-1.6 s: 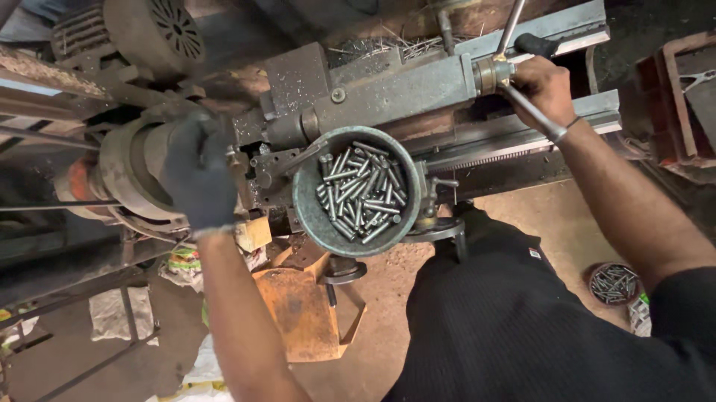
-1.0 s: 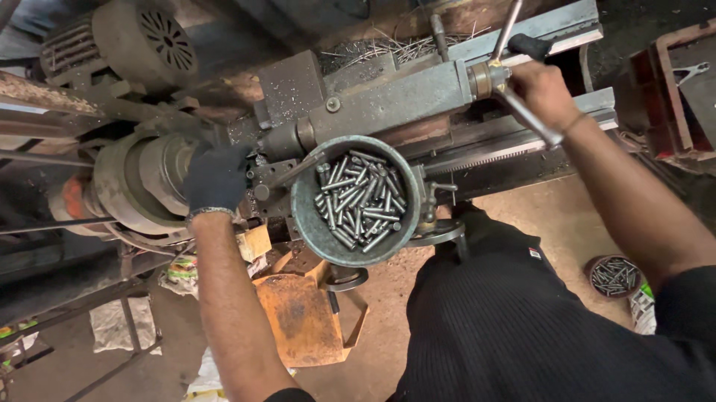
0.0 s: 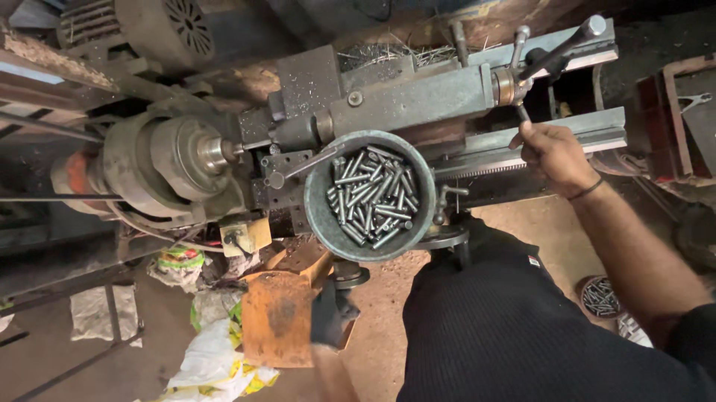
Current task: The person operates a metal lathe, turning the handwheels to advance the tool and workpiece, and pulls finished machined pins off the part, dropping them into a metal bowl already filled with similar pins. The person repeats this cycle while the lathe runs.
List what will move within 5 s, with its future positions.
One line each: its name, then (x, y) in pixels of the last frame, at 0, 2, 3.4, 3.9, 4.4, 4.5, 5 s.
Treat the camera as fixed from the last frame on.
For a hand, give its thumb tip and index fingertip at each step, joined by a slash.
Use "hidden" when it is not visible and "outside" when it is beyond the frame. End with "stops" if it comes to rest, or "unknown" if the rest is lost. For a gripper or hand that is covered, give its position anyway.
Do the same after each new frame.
three-spoke steel handwheel: (516, 85) (519, 84) (518, 88) (516, 81) (522, 68) stops
left hand: (332, 279)/(345, 280) (318, 262)/(296, 257) (251, 151)/(265, 140) (264, 220)/(255, 214) (343, 277)/(352, 281) (369, 274)/(372, 275) (351, 275)/(331, 257)
right hand: (526, 124)/(515, 147) (554, 37)/(560, 18) (616, 99)/(583, 134) (525, 102)/(524, 96) (519, 93)/(515, 109) stops

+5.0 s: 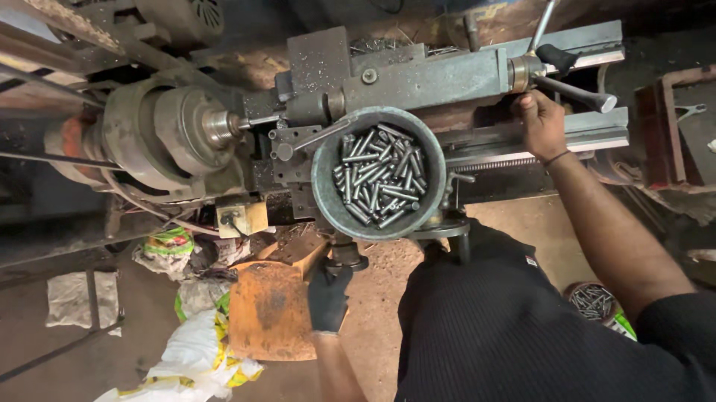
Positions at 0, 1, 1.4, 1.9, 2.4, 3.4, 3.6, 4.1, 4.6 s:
three-spoke steel handwheel: (533, 73) (534, 70) (532, 79) (533, 80) (526, 77) (519, 85) stops
short steel pin: hidden hidden hidden hidden hidden (224, 119) (248, 103) hidden hidden
left hand: (347, 266)/(327, 248) (309, 267)/(325, 278) (325, 272)/(315, 273) (313, 266)/(301, 262) (398, 210)/(394, 198) (230, 118)/(228, 114) (253, 113)/(249, 102) (255, 131)/(270, 122) (256, 127)/(267, 122)
right hand: (524, 96)/(518, 110) (547, 83)/(566, 86) (547, 95)/(567, 108) (524, 121)/(538, 119) (552, 52)/(566, 22) (526, 67)/(517, 52) (527, 70)/(518, 54) (523, 84)/(519, 58) (632, 61)/(585, 103)

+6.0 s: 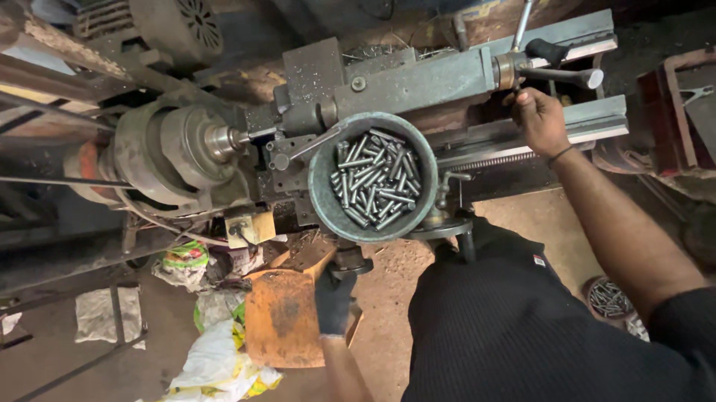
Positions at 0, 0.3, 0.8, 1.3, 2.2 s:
three-spoke steel handwheel: (518, 70) (519, 71) (521, 78) (518, 82) (504, 85)
left hand: (353, 274)/(340, 256) (370, 266)/(328, 266) (375, 279)/(361, 270) (298, 275)/(284, 274) (352, 185)/(352, 176)
right hand: (521, 93)/(508, 106) (520, 95)/(508, 107) (504, 100)/(510, 108) (582, 3)/outside (508, 91)/(501, 70)

